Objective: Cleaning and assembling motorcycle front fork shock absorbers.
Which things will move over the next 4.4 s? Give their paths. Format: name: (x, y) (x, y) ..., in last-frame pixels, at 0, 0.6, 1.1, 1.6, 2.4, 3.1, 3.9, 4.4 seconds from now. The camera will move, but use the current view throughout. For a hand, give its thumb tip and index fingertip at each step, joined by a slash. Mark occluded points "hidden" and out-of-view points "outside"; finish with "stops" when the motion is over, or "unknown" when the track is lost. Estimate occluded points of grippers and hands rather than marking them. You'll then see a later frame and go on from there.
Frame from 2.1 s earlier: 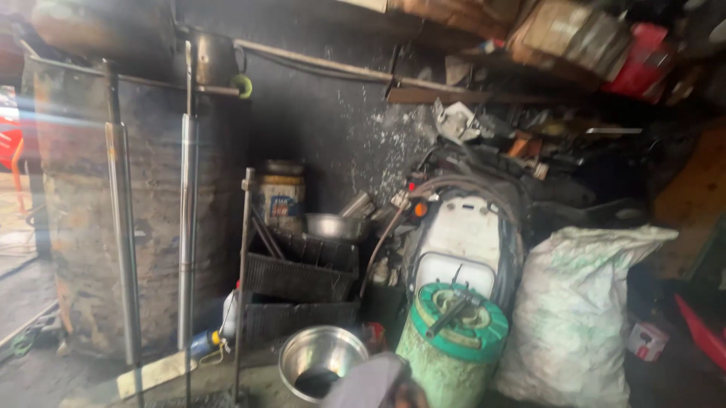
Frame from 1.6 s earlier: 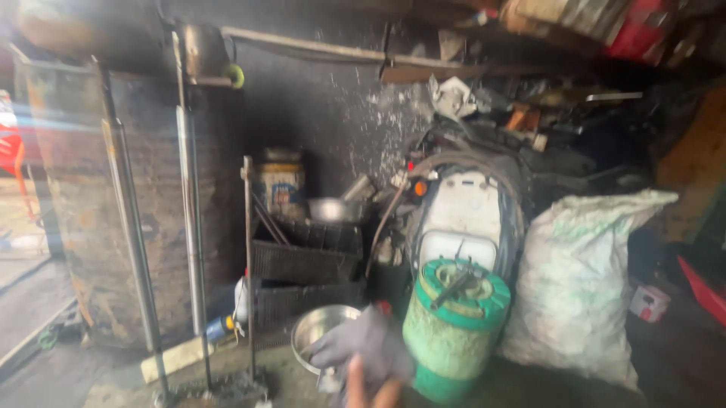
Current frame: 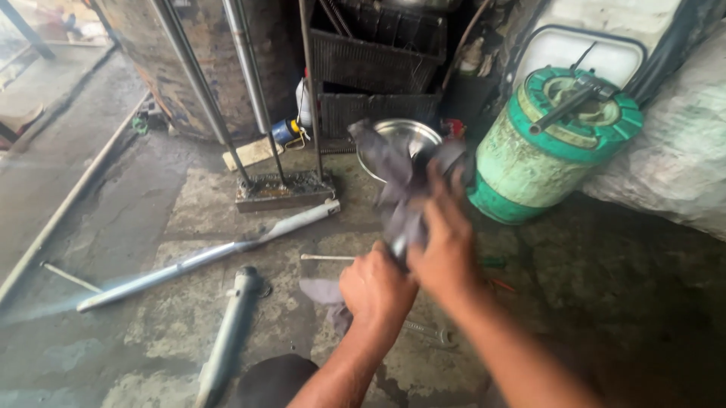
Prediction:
black fork outer tube: (400, 244) (416, 213) (427, 239) (428, 262) (421, 253) (463, 202) (340, 237) (332, 252)
large grey rag: (408, 181) (396, 221) (508, 171) (456, 175) (430, 237) (459, 253) (498, 252) (447, 232)
small grey rag: (327, 300) (321, 303) (334, 302) (388, 264) (393, 355) (392, 267) (349, 275) (360, 284)
left hand: (405, 270)/(391, 265) (398, 280)/(382, 273) (416, 290)/(399, 273) (447, 297)/(421, 284) (434, 306)/(416, 286) (423, 258)/(397, 240) (259, 232)/(294, 235) (297, 238)/(313, 232)
right hand: (422, 218)/(434, 177) (433, 251)/(407, 229) (511, 179)/(516, 150) (439, 162)/(434, 163) (425, 198)/(428, 195) (420, 230)/(429, 230) (508, 186)/(521, 166) (435, 197)/(446, 204)

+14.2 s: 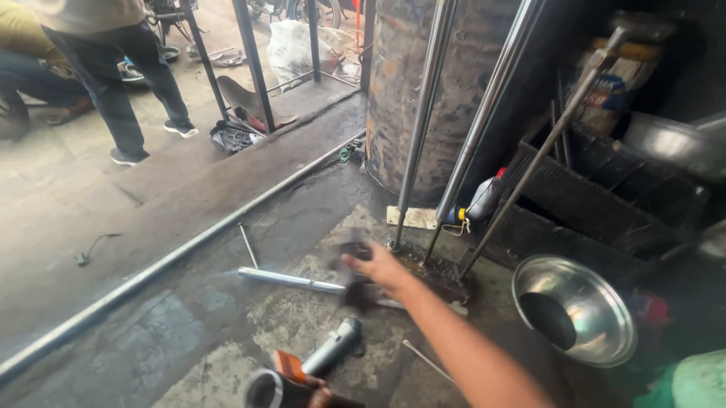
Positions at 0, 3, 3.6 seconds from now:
large grey rag: (357, 275) (216, 348) (216, 348)
small grey rag: hidden (347, 263) (314, 354)
right hand: (358, 256)/(367, 247) (331, 292)/(304, 242) (358, 382)/(315, 332)

